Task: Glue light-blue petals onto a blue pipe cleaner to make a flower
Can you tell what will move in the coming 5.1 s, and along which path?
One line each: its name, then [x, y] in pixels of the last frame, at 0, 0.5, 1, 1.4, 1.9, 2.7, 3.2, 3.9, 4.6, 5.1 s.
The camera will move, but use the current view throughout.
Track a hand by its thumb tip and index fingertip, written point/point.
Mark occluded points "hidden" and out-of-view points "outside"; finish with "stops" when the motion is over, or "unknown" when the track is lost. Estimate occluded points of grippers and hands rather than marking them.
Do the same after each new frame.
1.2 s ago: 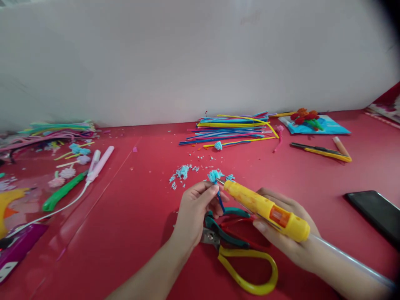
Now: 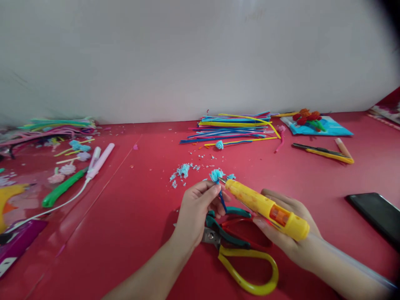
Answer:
light-blue flower on blue pipe cleaner stem: [216, 178] [216, 177] [207, 173] [208, 172] [205, 173] [220, 181] stops
yellow hot glue gun: [268, 209] [264, 208] [255, 194] [252, 199] stops
left hand: [220, 186]/[222, 194] [219, 185]/[221, 194] [210, 179]/[214, 183] [211, 179]/[215, 184] [209, 179]/[213, 183] [225, 190]/[226, 200] stops
right hand: [255, 216]/[265, 225] [252, 215]/[264, 224] [268, 201]/[264, 199] [248, 187]/[249, 190] [225, 180]/[225, 173] [231, 173]/[231, 177] [230, 176]/[230, 180] [235, 172]/[231, 175] [234, 184]/[228, 188] [234, 183]/[231, 187]

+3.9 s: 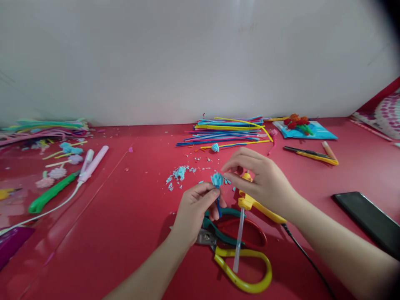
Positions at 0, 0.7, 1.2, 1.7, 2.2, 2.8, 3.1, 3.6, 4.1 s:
light-blue flower on blue pipe cleaner stem: [217, 182] [215, 182] [216, 182] [209, 179] [206, 177] [223, 189] [234, 207] [231, 208] [210, 178]
yellow hot glue gun: [248, 200] [248, 200] [248, 200] [248, 200] [248, 195] [267, 196] [270, 197] [272, 195] [288, 182]
left hand: [220, 190]/[222, 201] [218, 190]/[218, 203] [219, 191]/[221, 203] [211, 186]/[216, 191] [209, 184]/[213, 189] [221, 198]/[223, 201] [226, 210]/[232, 213] [229, 210]/[233, 209] [216, 187]/[217, 190]
right hand: [230, 174]/[227, 177] [229, 186]/[224, 189] [229, 184]/[226, 189] [247, 171]/[249, 173] [266, 207]/[258, 200] [248, 201]/[251, 200] [247, 206]/[247, 203] [251, 205]/[245, 203] [266, 198]/[256, 190]

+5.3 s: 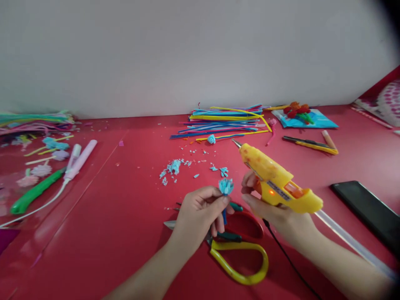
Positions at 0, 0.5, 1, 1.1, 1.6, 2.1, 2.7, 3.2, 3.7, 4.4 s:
light-blue flower on blue pipe cleaner stem: [226, 189] [233, 196] [233, 193] [227, 188] [205, 175] [204, 174] [204, 174] [204, 174] [203, 173] [198, 170]
yellow hot glue gun: [277, 178] [277, 180] [275, 175] [275, 174] [266, 203] [259, 211] [259, 210] [258, 209] [256, 208] [251, 182]
left hand: [229, 196]/[229, 207] [238, 206]/[234, 213] [234, 201]/[236, 208] [228, 196]/[229, 204] [211, 183]/[204, 191] [210, 182]/[204, 190] [211, 182]/[204, 190] [210, 182]/[204, 191] [209, 182]/[204, 189] [203, 176]/[199, 184]

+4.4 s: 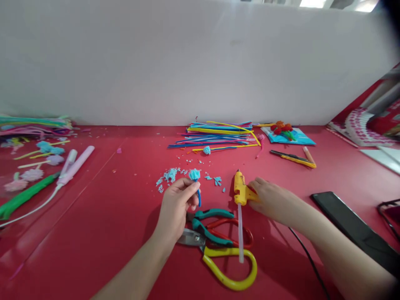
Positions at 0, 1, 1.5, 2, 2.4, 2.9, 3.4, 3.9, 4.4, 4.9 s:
light-blue flower on blue pipe cleaner stem: [195, 178] [197, 178] [203, 182] [207, 187] [211, 191] [210, 192] [208, 192] [207, 188] stops
yellow hot glue gun: [242, 191] [235, 200] stops
left hand: [199, 183]/[196, 190] [201, 185]/[199, 190] [207, 191]/[204, 195] [212, 196]/[207, 202] [212, 198]/[208, 205] [212, 198]/[207, 205] [211, 199]/[207, 204] stops
right hand: [255, 198]/[252, 193] [215, 175]/[214, 177] [220, 181]/[211, 184] [228, 187]/[218, 182] [228, 189]/[215, 184] [220, 193]/[212, 195] [216, 195]/[210, 196] [216, 192]/[214, 190] stops

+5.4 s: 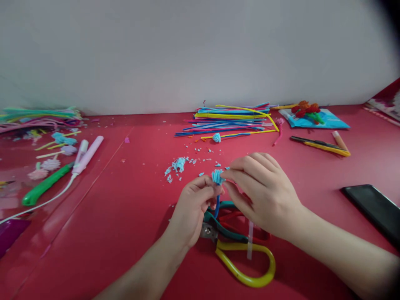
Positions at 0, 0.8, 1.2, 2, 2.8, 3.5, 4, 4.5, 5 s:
light-blue flower on blue pipe cleaner stem: [217, 179] [209, 168] [207, 168] [209, 170] stops
yellow hot glue gun: [255, 184] [255, 184] [261, 177] [263, 197] [261, 208] [262, 205] [259, 206] stops
left hand: [221, 188]/[215, 195] [212, 176]/[214, 181] [212, 175]/[212, 180] [211, 178]/[212, 184] [213, 180]/[213, 187] stops
right hand: [231, 184]/[227, 183] [238, 189]/[247, 202] [275, 193]/[264, 181] [252, 203]/[253, 202] [247, 215]/[256, 220] [249, 211]/[255, 218] [247, 212]/[254, 218] [246, 211]/[258, 220] [246, 213]/[259, 221]

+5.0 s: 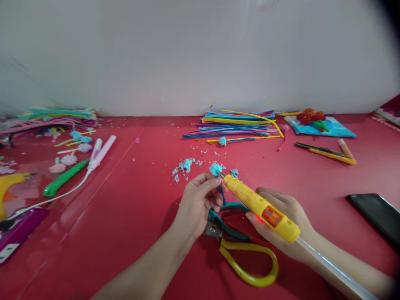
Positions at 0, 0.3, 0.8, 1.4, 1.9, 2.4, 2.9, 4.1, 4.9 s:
light-blue flower on blue pipe cleaner stem: [216, 172] [216, 171] [216, 171] [211, 170] [213, 171] [213, 171] [219, 174] [222, 177] [222, 176]
yellow hot glue gun: [261, 208] [261, 207] [259, 205] [255, 185] [254, 196] stops
right hand: [251, 212]/[263, 220] [250, 211]/[262, 220] [249, 210]/[264, 221] [267, 194]/[265, 191] [240, 177]/[242, 178] [230, 172]/[229, 169] [235, 172]/[233, 174] [233, 174]/[230, 177] [234, 178]/[230, 179]

